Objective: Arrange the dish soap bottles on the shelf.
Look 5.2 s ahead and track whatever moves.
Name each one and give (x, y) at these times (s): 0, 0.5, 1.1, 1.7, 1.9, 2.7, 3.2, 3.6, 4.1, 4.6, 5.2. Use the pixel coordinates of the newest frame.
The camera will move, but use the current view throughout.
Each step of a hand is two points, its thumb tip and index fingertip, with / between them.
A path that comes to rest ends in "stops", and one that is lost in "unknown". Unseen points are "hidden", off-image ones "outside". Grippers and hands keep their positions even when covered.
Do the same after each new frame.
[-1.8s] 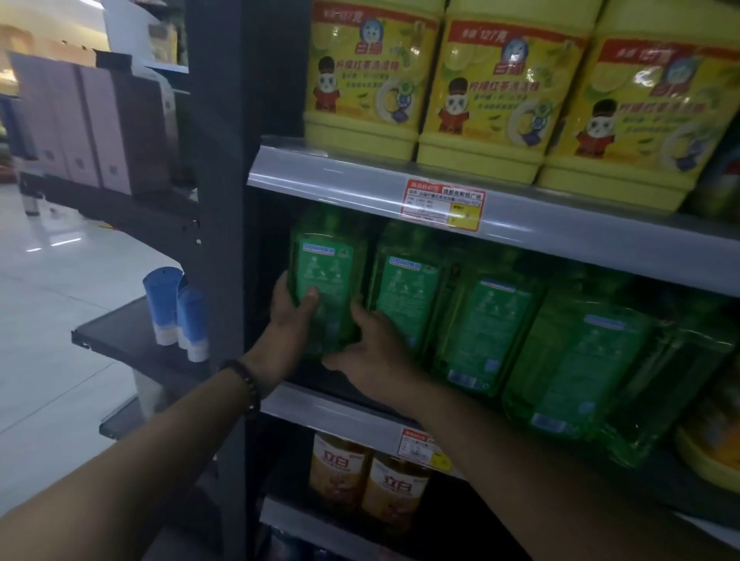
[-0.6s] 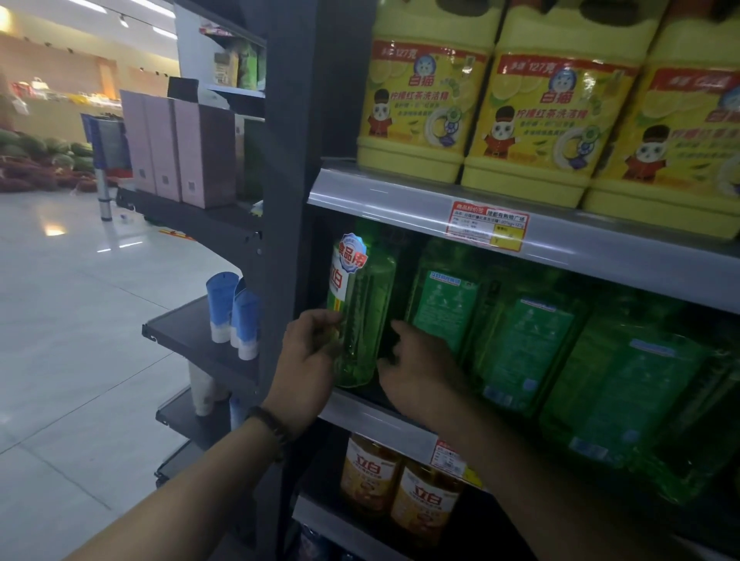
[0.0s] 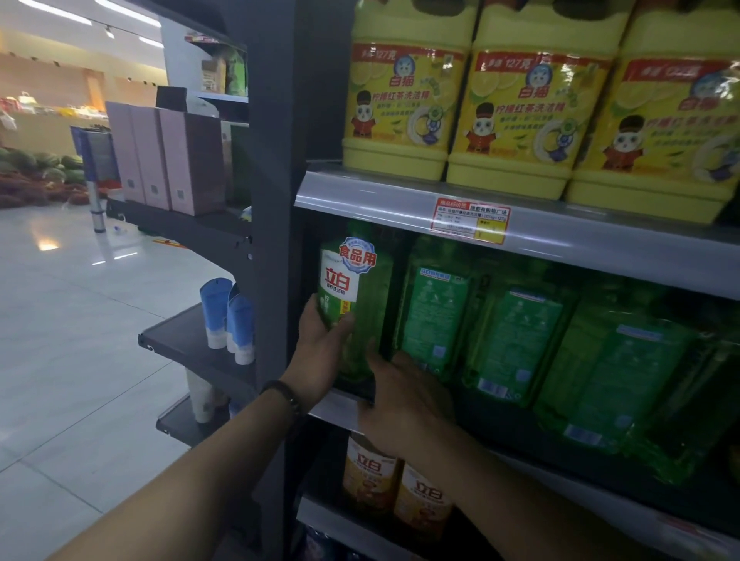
green dish soap bottle: (351, 298) (363, 291) stops
green dish soap bottle: (434, 310) (434, 310) (434, 310) (439, 308) (438, 308) (440, 328) (434, 333) (438, 324) (437, 308) stops
clear plastic price strip: (453, 455) (453, 455) (453, 455) (453, 455) (453, 455) (453, 455) (453, 455) (453, 455) (453, 455) (422, 497) hidden
left hand: (355, 318)/(349, 293) (370, 330)/(351, 293) (354, 352)/(346, 313) (424, 360)/(423, 309) (413, 372)/(414, 311) (423, 345)/(425, 318) (427, 342)/(417, 315) (407, 346)/(392, 330) (407, 348)/(394, 332) (407, 354)/(400, 357) (463, 354)/(463, 355)
right hand: (357, 395)/(365, 336) (382, 375)/(391, 311) (395, 359)/(394, 324) (434, 365)/(453, 325) (442, 376)/(459, 325) (459, 413)/(446, 346) (458, 418)/(450, 349) (440, 406)/(432, 356) (432, 372)/(426, 338) (430, 369)/(423, 335) (502, 401)/(519, 357)

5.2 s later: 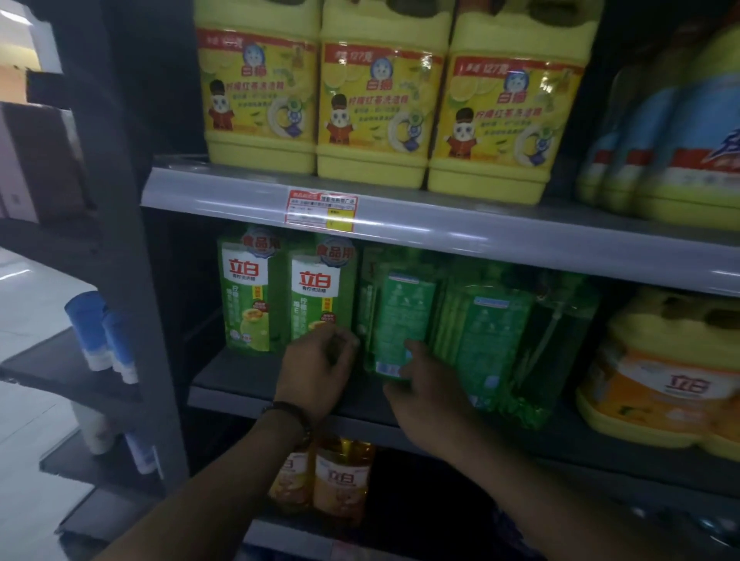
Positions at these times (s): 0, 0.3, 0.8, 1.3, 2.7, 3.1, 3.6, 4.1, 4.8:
green dish soap bottle: (400, 315) (405, 310) (406, 312) (389, 322) (388, 325) (388, 310) stops
left hand: (352, 341)/(352, 342) (397, 325)/(382, 299) (403, 316)/(388, 294) (374, 322)/(364, 332) (373, 355)/(349, 314) (369, 363)/(357, 323) (376, 365)/(363, 322) (441, 386)/(434, 349) (463, 357)/(462, 310)
right hand: (387, 380)/(405, 337) (382, 376)/(423, 333) (381, 384)/(429, 334) (371, 399)/(414, 328) (385, 412)/(414, 336) (401, 378)/(410, 325) (395, 372)/(410, 324) (497, 383)/(503, 359) (482, 381)/(491, 353)

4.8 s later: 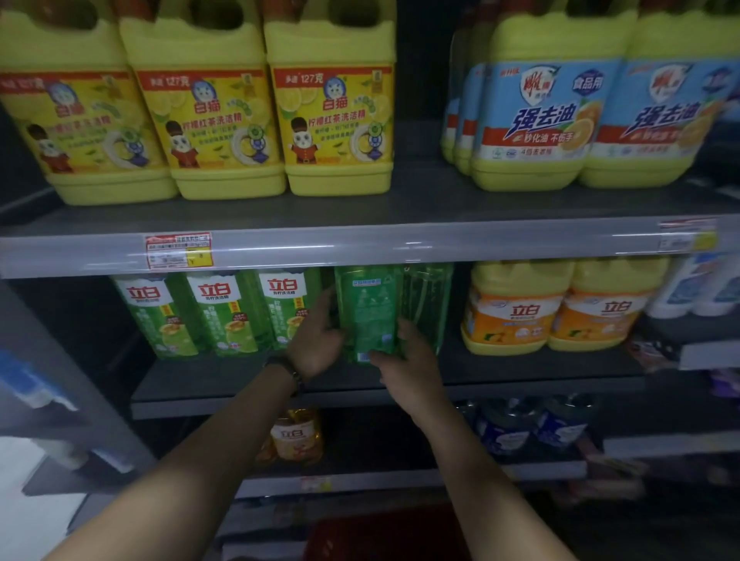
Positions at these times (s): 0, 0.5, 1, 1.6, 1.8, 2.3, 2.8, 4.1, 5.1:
green dish soap bottle: (370, 312) (354, 320) (356, 323) (356, 325) (347, 327) (235, 330) (164, 332) (137, 337) (137, 337)
left hand: (354, 329)/(350, 289) (303, 359)/(325, 331) (322, 356)/(329, 333) (336, 346)/(336, 313) (328, 354)/(328, 312) (219, 383)/(204, 331) (174, 384)/(140, 344) (272, 396)/(283, 372) (401, 351)/(413, 308)
right hand: (363, 351)/(376, 321) (334, 380)/(363, 322) (331, 351)/(366, 333) (361, 358)/(382, 335) (353, 353)/(370, 321) (253, 360)/(264, 335) (191, 364)/(204, 330) (337, 370)/(341, 354) (407, 359)/(431, 315)

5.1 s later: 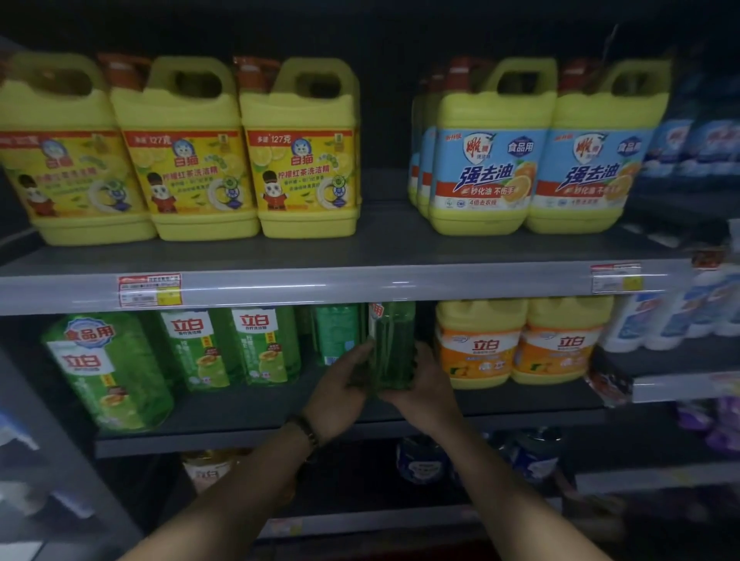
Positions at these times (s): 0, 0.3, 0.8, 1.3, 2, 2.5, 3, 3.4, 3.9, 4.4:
green dish soap bottle: (392, 345) (388, 350) (384, 352) (345, 356) (224, 364) (195, 364) (185, 364) stops
left hand: (368, 385)/(379, 343) (362, 376)/(371, 354) (375, 372)/(365, 329) (347, 396)/(319, 345) (221, 417)/(191, 365) (170, 440)/(156, 384) (169, 435)/(151, 388) (285, 440)/(288, 399) (312, 438)/(311, 390) (307, 433)/(314, 389)
right hand: (373, 393)/(398, 350) (368, 366)/(398, 347) (373, 371)/(404, 349) (356, 380)/(357, 362) (247, 392)/(244, 383) (222, 393)/(225, 398) (228, 404)/(216, 400) (331, 375)/(333, 364) (341, 357)/(353, 336) (333, 367)/(355, 349)

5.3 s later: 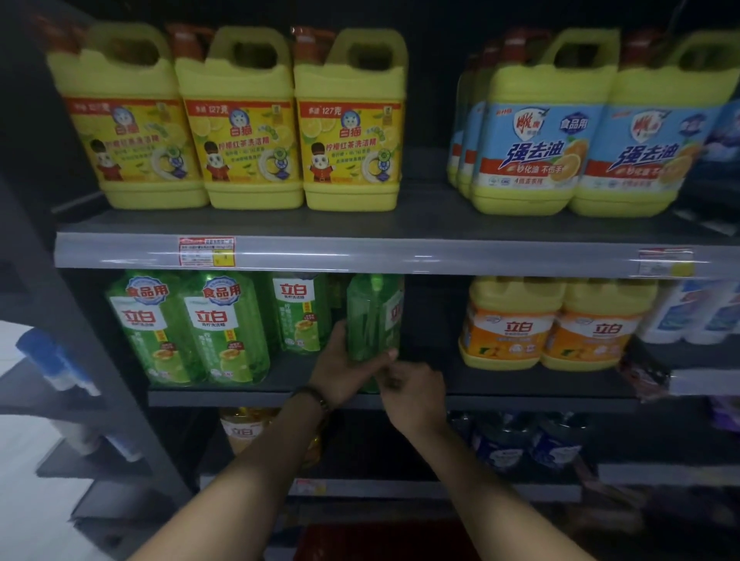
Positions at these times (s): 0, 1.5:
green dish soap bottle: (375, 324) (290, 326)
left hand: (393, 357)/(367, 325) (298, 391)/(275, 345)
right hand: (382, 374)/(382, 391) (300, 360)/(316, 332)

